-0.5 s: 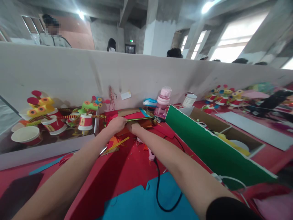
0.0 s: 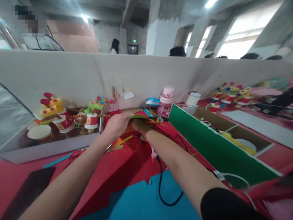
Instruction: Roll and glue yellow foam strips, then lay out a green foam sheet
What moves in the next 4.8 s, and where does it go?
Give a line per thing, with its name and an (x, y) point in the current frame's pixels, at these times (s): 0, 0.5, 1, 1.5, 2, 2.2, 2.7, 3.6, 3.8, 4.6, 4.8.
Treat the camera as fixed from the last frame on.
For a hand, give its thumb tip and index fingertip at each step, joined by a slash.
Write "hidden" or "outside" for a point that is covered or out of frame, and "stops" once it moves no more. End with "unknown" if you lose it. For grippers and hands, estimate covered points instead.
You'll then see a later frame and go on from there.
light green sheet: (140, 117) (73, 142) (111, 198) (124, 212) (116, 208) (116, 211) (120, 201) (113, 196) (110, 196) (118, 184) (117, 173)
pink hot glue gun: (152, 150) (152, 150) (152, 150) (152, 150) (152, 150) (152, 150) (151, 141) (154, 132) stops
left hand: (129, 117)/(134, 116) (47, 155)/(60, 137) outside/(112, 204) outside/(110, 211) (101, 186)/(104, 175) outside/(115, 204) outside/(121, 213) outside/(120, 202) outside/(117, 204) (79, 207)/(78, 212) (79, 186)/(81, 191)

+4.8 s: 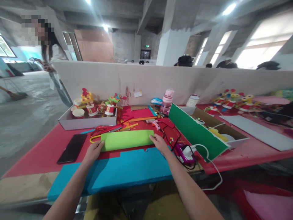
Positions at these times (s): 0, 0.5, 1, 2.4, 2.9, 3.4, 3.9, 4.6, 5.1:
light green sheet: (127, 140) (127, 144) (127, 144) (127, 144) (127, 144) (129, 144) (131, 141) (131, 144) (128, 144)
left hand: (105, 141)/(105, 147) (106, 143)/(105, 146) (107, 142)/(105, 147) (107, 142)/(105, 147) (108, 142)/(105, 147) (110, 144)/(116, 138) (111, 144)/(117, 141) (114, 143)/(120, 140) (125, 160)/(124, 144)
right hand: (149, 136)/(147, 138) (149, 140)/(149, 139) (149, 140)/(150, 140) (149, 140)/(150, 139) (150, 140)/(150, 139) (152, 141)/(150, 138) (117, 158)/(118, 144) (134, 160)/(133, 147) (134, 161)/(132, 148)

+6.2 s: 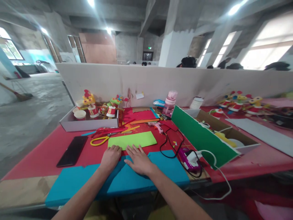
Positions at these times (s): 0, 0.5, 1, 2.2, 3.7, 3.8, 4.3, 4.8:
light green sheet: (132, 141) (131, 141) (131, 141) (135, 155) (135, 140) (134, 139) (131, 138) (133, 146)
left hand: (119, 153)/(120, 151) (118, 151)/(120, 151) (137, 160)/(134, 147) (115, 159)/(124, 157) (125, 141)/(128, 140) (124, 140)/(127, 138) (122, 141)/(123, 142) (127, 123)/(126, 124)
right hand: (125, 160)/(126, 148) (143, 152)/(144, 143) (144, 152)/(142, 144) (163, 139)/(161, 134) (133, 142)/(129, 137) (137, 140)/(132, 136) (161, 132)/(157, 124) (137, 135)/(136, 137)

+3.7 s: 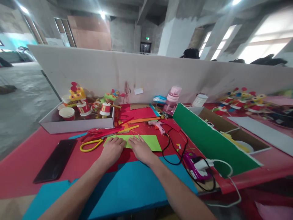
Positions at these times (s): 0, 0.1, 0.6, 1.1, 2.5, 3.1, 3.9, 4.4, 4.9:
light green sheet: (133, 143) (131, 141) (127, 140) (131, 150) stops
narrow red strip: hidden hidden hidden hidden (131, 128) (124, 129) (132, 142) stops
left hand: (122, 146)/(124, 144) (119, 144)/(123, 142) (117, 147)/(118, 147) (123, 123)/(122, 124) (117, 130)/(119, 130) (115, 137)/(115, 138) (133, 141)/(132, 144) stops
right hand: (131, 147)/(126, 140) (135, 144)/(129, 139) (163, 134)/(158, 125) (135, 138)/(134, 141) (147, 127)/(147, 125) (141, 132)/(140, 133) (136, 135)/(136, 138) (138, 133)/(137, 139) (136, 136)/(137, 139)

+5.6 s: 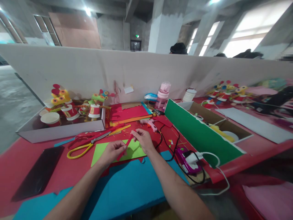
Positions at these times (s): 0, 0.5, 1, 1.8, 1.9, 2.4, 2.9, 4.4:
narrow red strip: (125, 147) (124, 145) (125, 144) (111, 138) (112, 138) (115, 138) (126, 152) (101, 134)
left hand: (128, 146)/(126, 152) (127, 145)/(125, 150) (127, 145)/(125, 149) (119, 138)/(118, 142) (118, 137)/(118, 142) (106, 132)/(106, 136) (114, 136)/(113, 143) (93, 137)/(95, 136)
right hand: (132, 131)/(133, 136) (128, 134)/(130, 139) (130, 133)/(133, 137) (124, 139)/(125, 141) (123, 140)/(125, 142) (124, 140)/(125, 143) (121, 144)/(122, 151) (134, 132)/(133, 133)

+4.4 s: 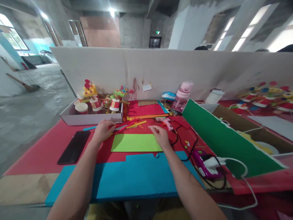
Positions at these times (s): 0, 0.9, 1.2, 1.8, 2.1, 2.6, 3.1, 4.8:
narrow yellow strip: (137, 124) (137, 124) (137, 124) (137, 124) (136, 122) (125, 122) stops
left hand: (114, 127)/(116, 126) (119, 132)/(118, 132) (115, 129)/(115, 129) (133, 132)/(131, 132) (126, 124)/(125, 126) (134, 130)/(139, 131) (137, 128)/(144, 128) (143, 129)/(148, 131)
right hand: (151, 127)/(149, 128) (149, 129)/(148, 131) (149, 130)/(148, 131) (148, 130)/(147, 132) (149, 131)/(147, 133) (152, 129)/(150, 131) (157, 126)/(155, 128) (162, 126)/(159, 128)

